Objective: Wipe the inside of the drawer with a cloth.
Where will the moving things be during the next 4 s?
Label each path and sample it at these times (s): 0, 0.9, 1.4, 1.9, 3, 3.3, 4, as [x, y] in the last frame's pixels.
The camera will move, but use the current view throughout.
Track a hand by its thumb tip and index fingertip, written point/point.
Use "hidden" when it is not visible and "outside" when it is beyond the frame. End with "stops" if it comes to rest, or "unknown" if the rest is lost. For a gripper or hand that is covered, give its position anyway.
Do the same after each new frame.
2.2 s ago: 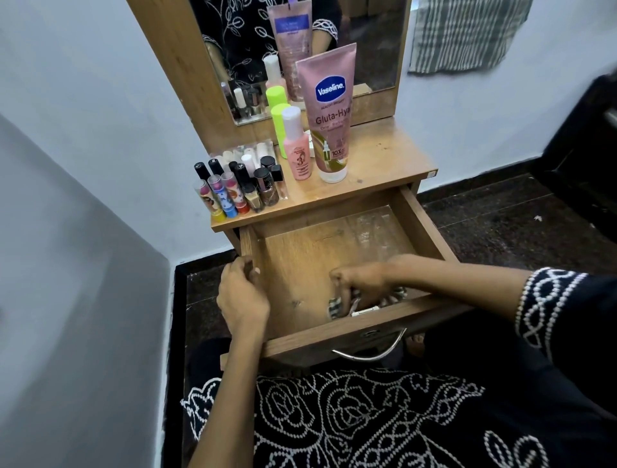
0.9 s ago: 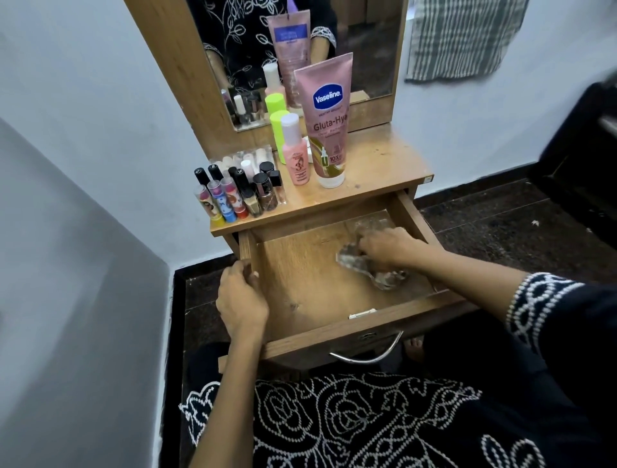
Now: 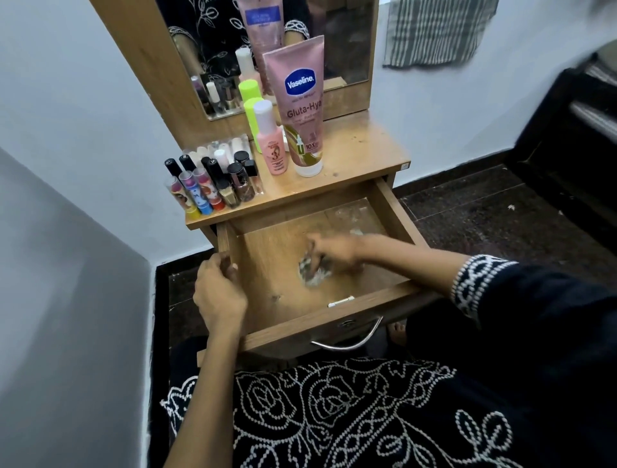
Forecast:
small checked cloth: [315, 268] [355, 270] [325, 233] [347, 247] [351, 257] [328, 232] [325, 240]
right hand: [321, 274]/[312, 276] [364, 260]/[348, 271] [325, 236]/[334, 220] [351, 234]/[354, 220] [346, 233]/[348, 218] [333, 225]/[335, 216] [328, 220]/[334, 218]

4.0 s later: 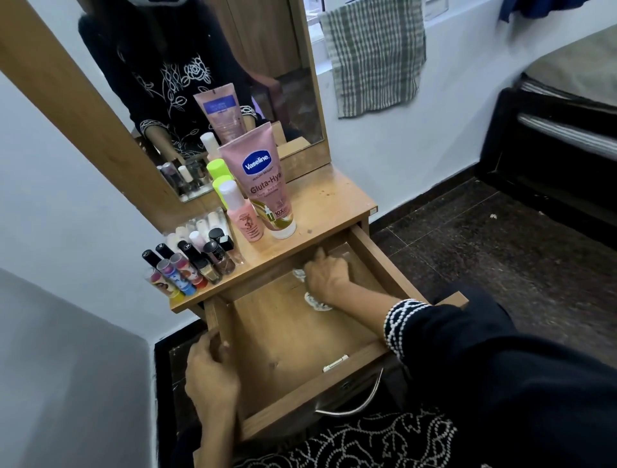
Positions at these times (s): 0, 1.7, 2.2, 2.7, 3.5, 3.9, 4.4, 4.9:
small checked cloth: [312, 292] hidden hidden [349, 280] [319, 296] [309, 276] [327, 284] [338, 318]

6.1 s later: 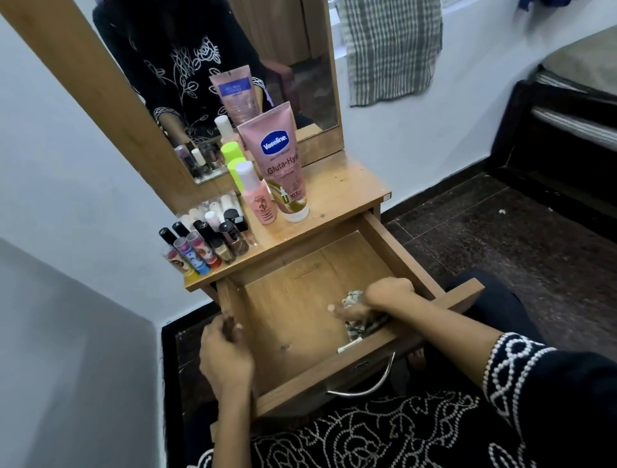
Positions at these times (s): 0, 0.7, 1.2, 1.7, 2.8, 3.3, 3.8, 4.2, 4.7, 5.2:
small checked cloth: [359, 317] [284, 363] [382, 300] [292, 351] [330, 274] [335, 286] [368, 243] [356, 183] [339, 159] [328, 159]
left hand: [235, 325]/[230, 313] [231, 325]/[229, 311] [234, 323]/[229, 312] [230, 324]/[227, 312] [290, 270]/[315, 287] [312, 279]/[316, 283] [359, 241]/[340, 228] [340, 189]/[325, 165] [330, 165]/[316, 144] [330, 168]/[329, 161]
right hand: [332, 308]/[377, 298] [259, 336]/[256, 324] [370, 273]/[372, 274] [286, 330]/[286, 320] [343, 285]/[313, 257] [349, 244]/[333, 271] [365, 231]/[355, 237] [365, 177]/[354, 174] [343, 156]/[350, 146] [341, 152]/[334, 146]

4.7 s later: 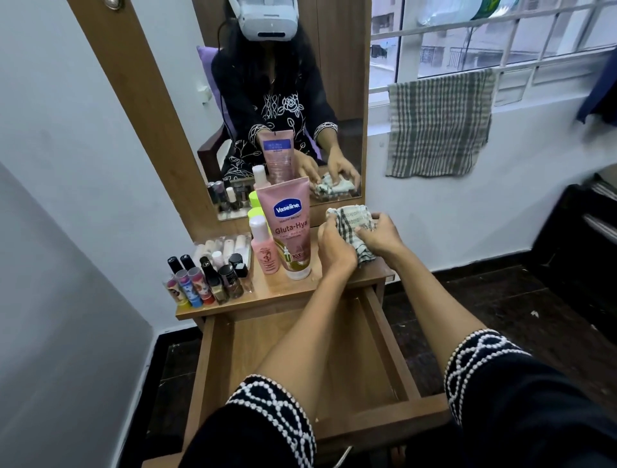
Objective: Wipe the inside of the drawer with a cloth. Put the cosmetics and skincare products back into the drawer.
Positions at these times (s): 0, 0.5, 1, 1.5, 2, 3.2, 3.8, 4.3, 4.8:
small checked cloth: [352, 230] [343, 225] [338, 227] [347, 243] stops
pink Vaseline tube: [290, 228] [290, 228] [290, 228] [290, 228] [290, 227] [304, 338] [303, 362] [338, 351] [347, 346]
left hand: [339, 235]/[333, 211] [341, 236]/[343, 228] [344, 258]/[344, 235] [329, 274]/[338, 264] [295, 264]/[267, 242] [346, 370]/[312, 338] [332, 391]/[321, 382] [347, 369]/[343, 368] [357, 381]/[356, 369]
right hand: [356, 228]/[366, 219] [356, 223]/[353, 215] [355, 246]/[348, 237] [353, 229]/[332, 215] [300, 247]/[323, 221] [341, 354]/[329, 330] [341, 370]/[331, 350] [356, 367]/[357, 359] [362, 366]/[363, 362]

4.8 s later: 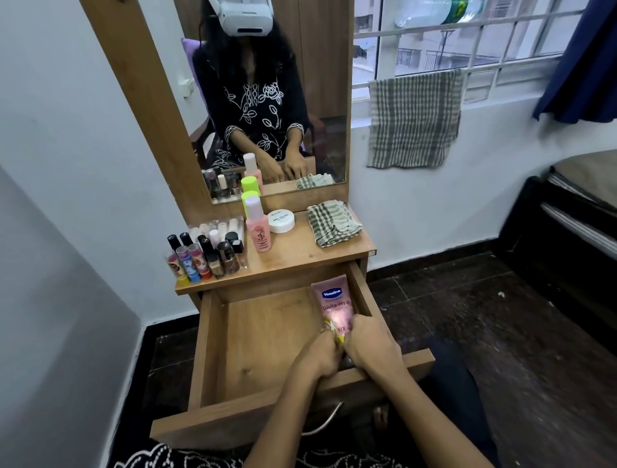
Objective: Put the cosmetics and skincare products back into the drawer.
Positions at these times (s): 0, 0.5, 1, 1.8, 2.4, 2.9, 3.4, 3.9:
pink Vaseline tube: [335, 309] [339, 312] [339, 319] [339, 322] [336, 314] [340, 324] stops
small pink bottle with white cap: [257, 226] [257, 226] [257, 226] [257, 226] [257, 226] [257, 226] [257, 226] [274, 220]
left hand: [344, 343]/[344, 335] [344, 346]/[345, 340] [324, 321]/[318, 314] [322, 332]/[325, 326] [321, 331]/[318, 323] [290, 289]/[292, 277] [252, 214]/[242, 182] [268, 228]/[272, 196]
right hand: [349, 329]/[349, 327] [346, 325]/[352, 325] [344, 319]/[347, 320] [341, 332]/[337, 324] [331, 339]/[335, 337] [320, 307]/[312, 306] [259, 218]/[269, 211] [274, 230]/[273, 219]

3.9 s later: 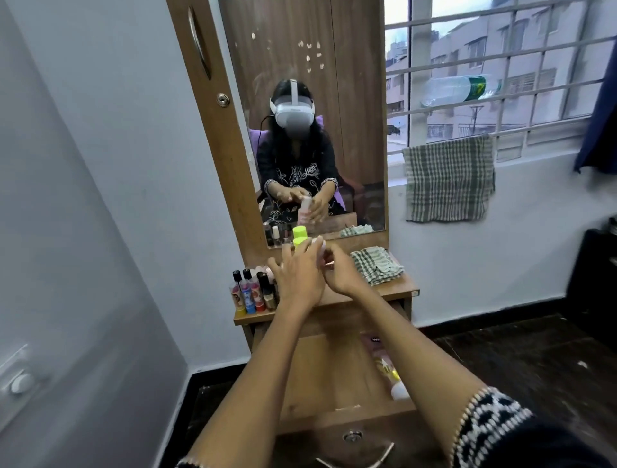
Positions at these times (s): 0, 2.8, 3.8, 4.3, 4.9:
small pink bottle with white cap: [321, 257] [352, 350] stops
neon green bottle: [301, 240] [301, 240] [305, 254] [321, 235] [343, 346]
round white cream jar: [325, 262] [325, 262] [321, 262] [345, 242] [367, 348]
left hand: [317, 260]/[321, 233] [348, 344]/[336, 328] [308, 247]/[297, 234] [325, 222]/[310, 209] [347, 322]/[340, 321]
right hand: [321, 265]/[320, 256] [360, 336]/[350, 334] [315, 270]/[322, 256] [332, 245]/[346, 234] [361, 371]/[352, 334]

